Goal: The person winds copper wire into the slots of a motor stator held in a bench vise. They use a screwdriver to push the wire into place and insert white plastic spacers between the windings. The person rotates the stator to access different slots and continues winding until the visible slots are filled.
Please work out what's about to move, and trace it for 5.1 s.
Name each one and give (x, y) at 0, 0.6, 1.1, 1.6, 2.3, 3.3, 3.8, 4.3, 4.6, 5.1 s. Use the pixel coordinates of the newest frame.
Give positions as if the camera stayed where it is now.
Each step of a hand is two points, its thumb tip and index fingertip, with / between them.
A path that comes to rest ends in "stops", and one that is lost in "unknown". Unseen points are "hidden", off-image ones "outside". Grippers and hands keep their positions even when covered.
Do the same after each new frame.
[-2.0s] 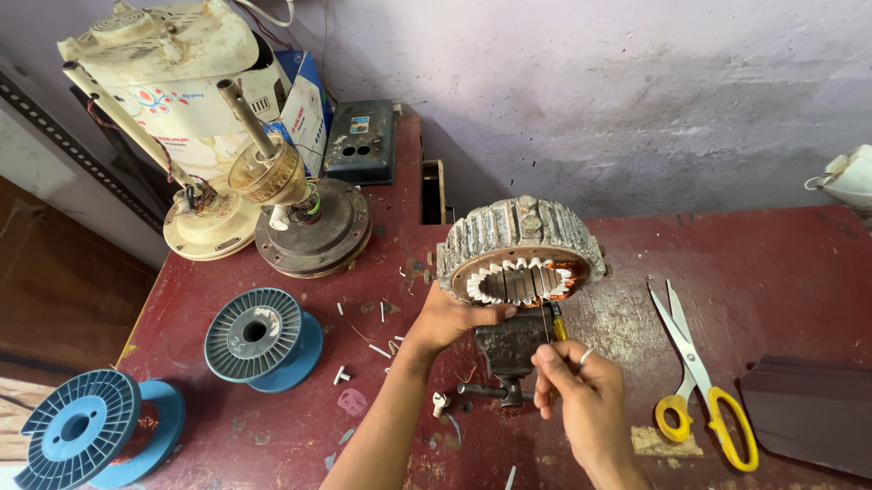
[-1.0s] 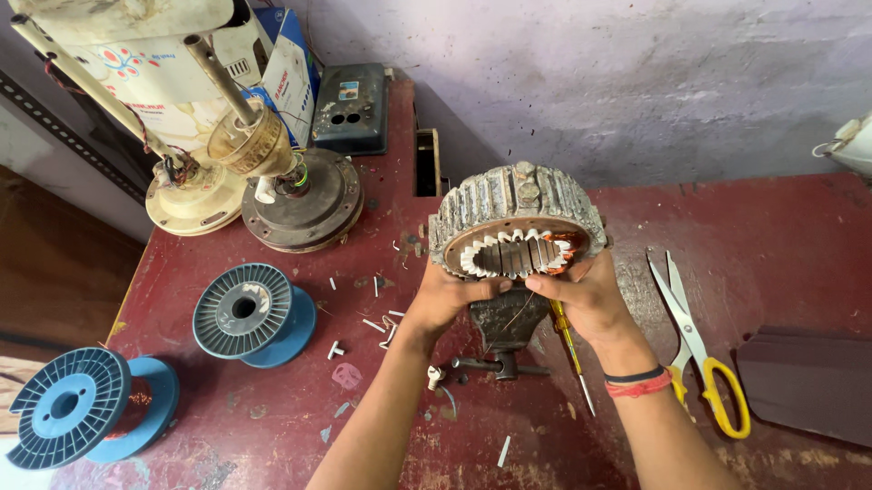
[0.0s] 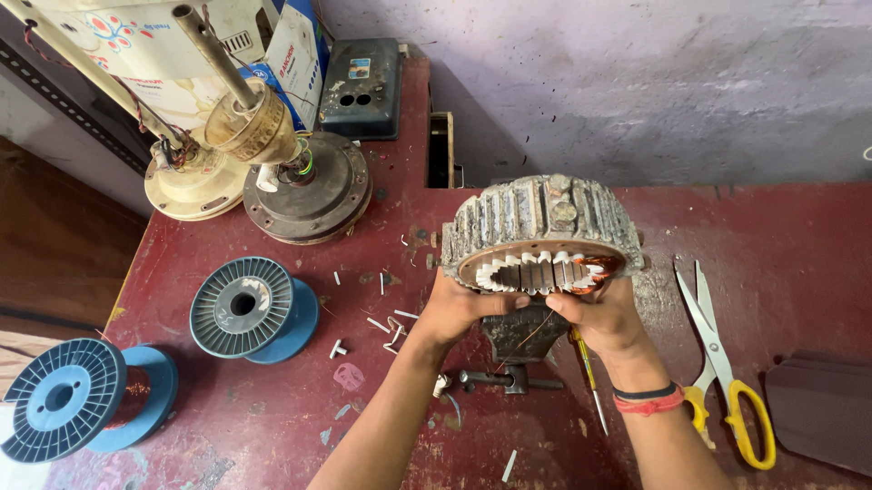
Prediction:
thin copper wire strand: (537, 324) (536, 317) (566, 305) (511, 410) (542, 353) (565, 307) (551, 339) (541, 317) (554, 329) (547, 332)
left hand: (522, 305)/(520, 259) (524, 307)/(525, 254) (529, 302)/(529, 252) (518, 304)/(522, 248) (532, 305)/(530, 249) (531, 305)/(534, 253) (532, 305)/(530, 249) (533, 304)/(526, 246) (527, 303)/(525, 245) (521, 309)/(506, 242)
right hand: (556, 303)/(553, 253) (597, 313)/(633, 287) (562, 323)/(561, 327) outside (570, 309)/(559, 307) (575, 335)/(568, 327) (521, 471)/(525, 472) (546, 340)/(549, 323) (552, 388)/(543, 379) (514, 465)/(514, 464)

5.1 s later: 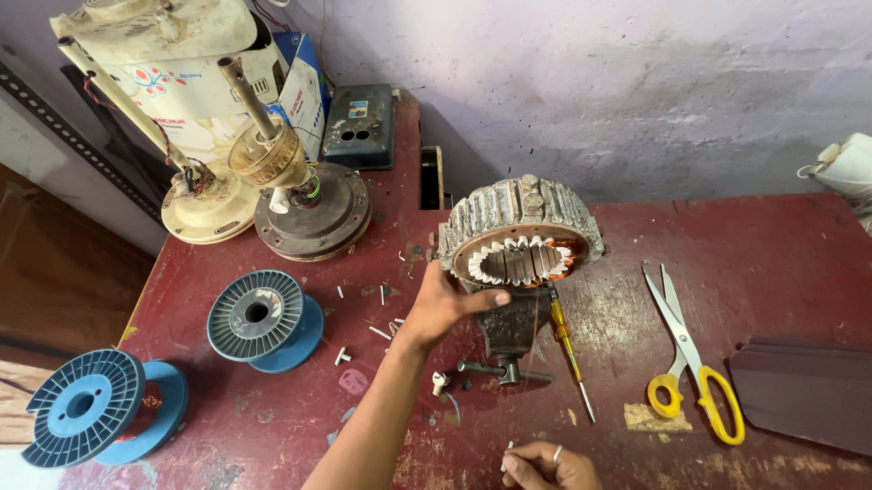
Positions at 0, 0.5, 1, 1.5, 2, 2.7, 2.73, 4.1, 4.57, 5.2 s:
thin copper wire strand: (534, 333) (542, 315) (541, 319) (520, 295) (522, 321) (517, 268) (517, 267) (528, 287) (534, 284) (538, 283)
left hand: (504, 295)/(489, 242) (533, 356)/(543, 335) (536, 350)/(534, 333) (520, 318)/(515, 316) (508, 307)/(505, 303) (399, 228)/(444, 228) (403, 221)/(451, 226) (457, 206)/(473, 223) (463, 205)/(480, 217) (473, 197)/(495, 213)
right hand: (511, 460)/(511, 461) (512, 475)/(511, 470) (539, 429)/(540, 416) (560, 307)/(558, 300) (535, 278)/(534, 276) (519, 268)/(525, 265) (519, 268)/(526, 264) (529, 307)/(536, 294) (537, 297)/(541, 291) (541, 300)/(545, 291)

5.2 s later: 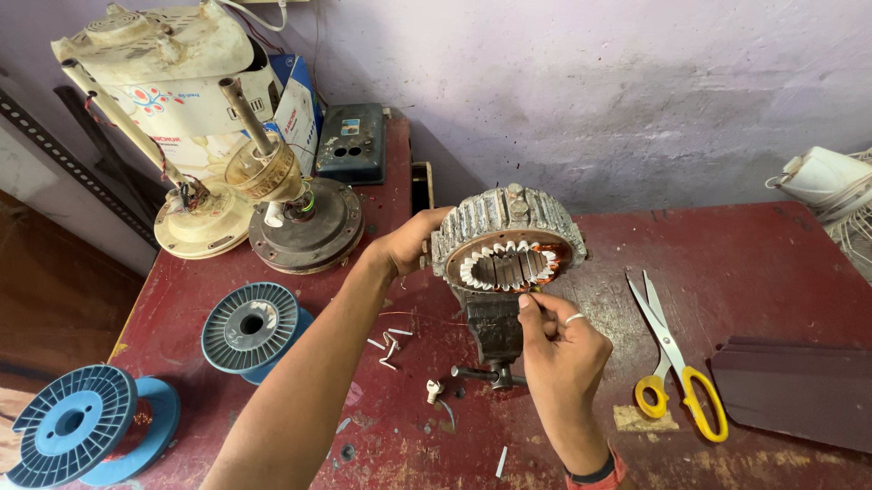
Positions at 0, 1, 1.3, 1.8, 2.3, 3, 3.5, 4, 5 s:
thin copper wire strand: (523, 290) (531, 304) (533, 308) (531, 311) (532, 323) (532, 333) (523, 330) (526, 298) (509, 299)
left hand: (460, 210)/(481, 226) (478, 233)/(490, 223) (464, 220)/(482, 208) (507, 308)/(491, 251) (506, 299)/(496, 257) (503, 303)/(496, 262) (503, 300)/(496, 259) (504, 301)/(498, 259) (498, 307)/(493, 265)
right hand: (526, 305)/(530, 297) (531, 324)/(533, 325) (533, 331)/(536, 334) (534, 331)/(534, 342) (536, 345)/(537, 359) (535, 362)/(535, 375) (522, 366)/(523, 371) (535, 303)/(555, 226) (518, 299)/(512, 262)

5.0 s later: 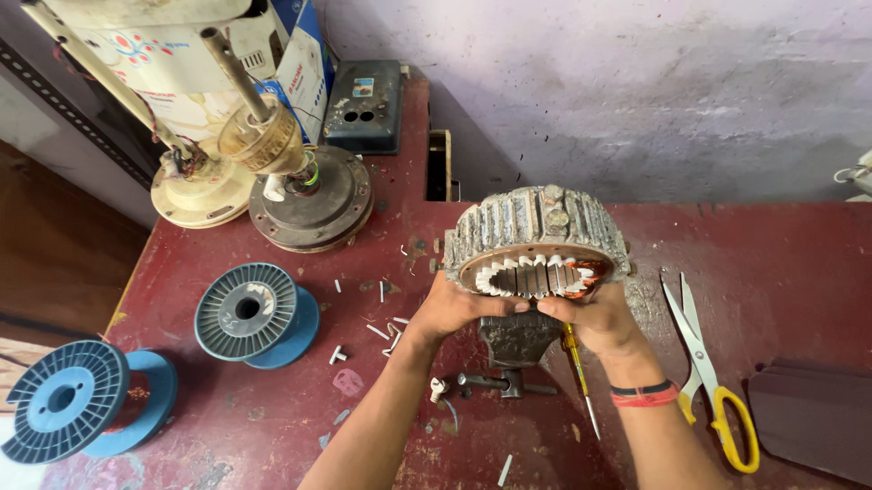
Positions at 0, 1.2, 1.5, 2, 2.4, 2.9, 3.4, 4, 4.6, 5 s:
blue wire spool with grey ribbed top: (255, 314) (255, 314) (255, 314) (255, 314) (255, 314) (255, 314) (263, 313) (284, 321) (343, 352) (268, 379)
thin copper wire strand: (534, 305) (535, 306) (536, 305) (565, 304) (560, 309) (544, 355) (538, 343) (546, 346) (555, 353) (457, 414)
left hand: (520, 314)/(518, 264) (521, 311)/(520, 262) (520, 311)/(520, 268) (521, 309)/(522, 257) (526, 305)/(524, 246) (530, 307)/(521, 242) (315, 330)/(279, 278) (287, 332)/(280, 282) (270, 311)/(296, 279) (210, 329)/(232, 280)
right hand: (545, 306)/(540, 261) (549, 308)/(550, 253) (547, 305)/(544, 258) (569, 318)/(586, 285) (558, 326)/(562, 324) (538, 406)/(527, 412) (530, 422)/(523, 421) (433, 477)/(441, 451) (400, 481)/(397, 373) (554, 441)/(554, 443)

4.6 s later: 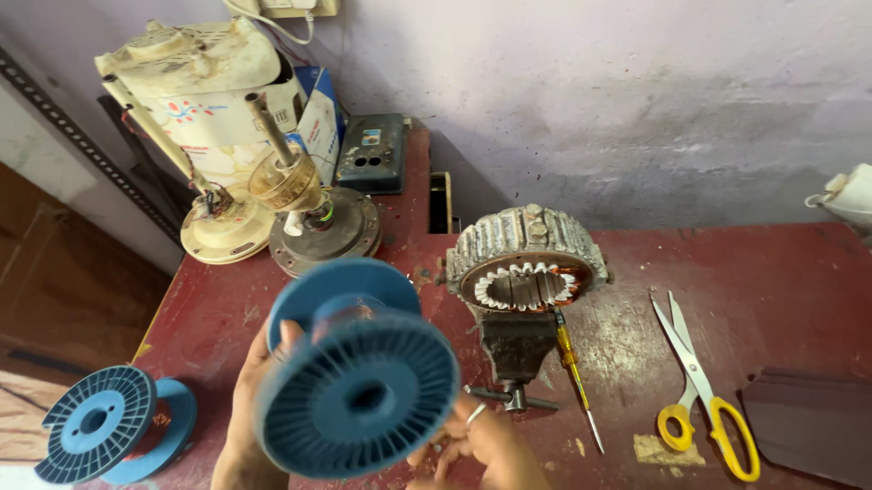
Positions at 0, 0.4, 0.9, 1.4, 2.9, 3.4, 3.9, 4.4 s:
blue wire spool with grey ribbed top: (354, 367) (286, 393) (208, 400) (163, 364) (249, 345) stops
thin copper wire strand: (545, 357) (460, 422) (572, 435) (544, 425) (536, 379) (525, 382) (547, 328) (540, 314)
left hand: (292, 324)/(313, 299) (241, 341)/(258, 300) (190, 346)/(203, 337) (139, 328)/(157, 317) (519, 435)/(502, 458) (422, 386)/(438, 390) (487, 484)/(484, 435) (508, 343)/(462, 242)
right hand: (409, 479)/(404, 383) (551, 442)/(551, 445) (700, 481)/outside (624, 479)/outside outside outside/(478, 489) (559, 352)/(552, 353) (546, 327)/(548, 327)

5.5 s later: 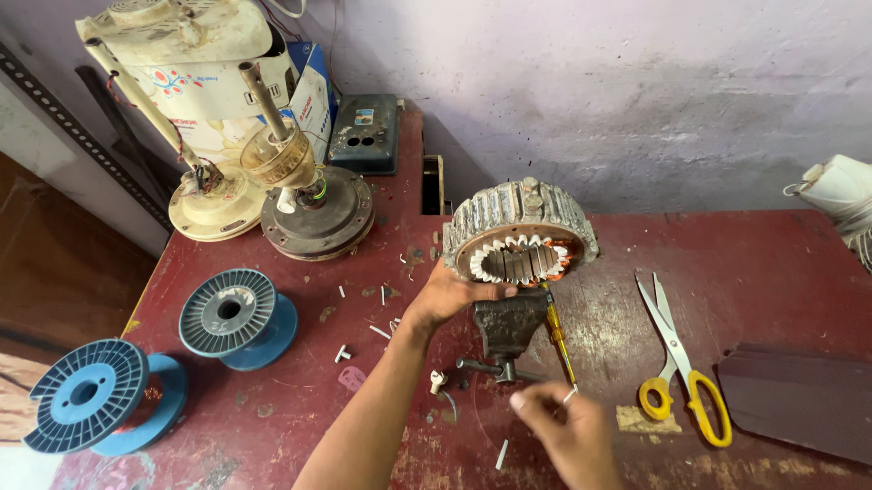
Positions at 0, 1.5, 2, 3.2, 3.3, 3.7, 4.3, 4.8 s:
thin copper wire strand: (518, 340) (518, 278) (527, 281) (525, 308) (525, 307) (522, 307) (536, 313) (537, 307)
left hand: (511, 294)/(508, 247) (508, 285)/(492, 216) (516, 283)/(506, 233) (501, 315)/(540, 300) (502, 313)/(539, 299) (503, 305)/(538, 294) (508, 306)/(537, 295) (528, 319)/(532, 292)
right hand: (521, 398)/(525, 398) (527, 281)/(526, 233) (538, 278)/(535, 239) (541, 355)/(533, 342) (545, 359)/(534, 345) (545, 356)/(521, 355) (534, 389)/(533, 378) (539, 315)/(549, 308)

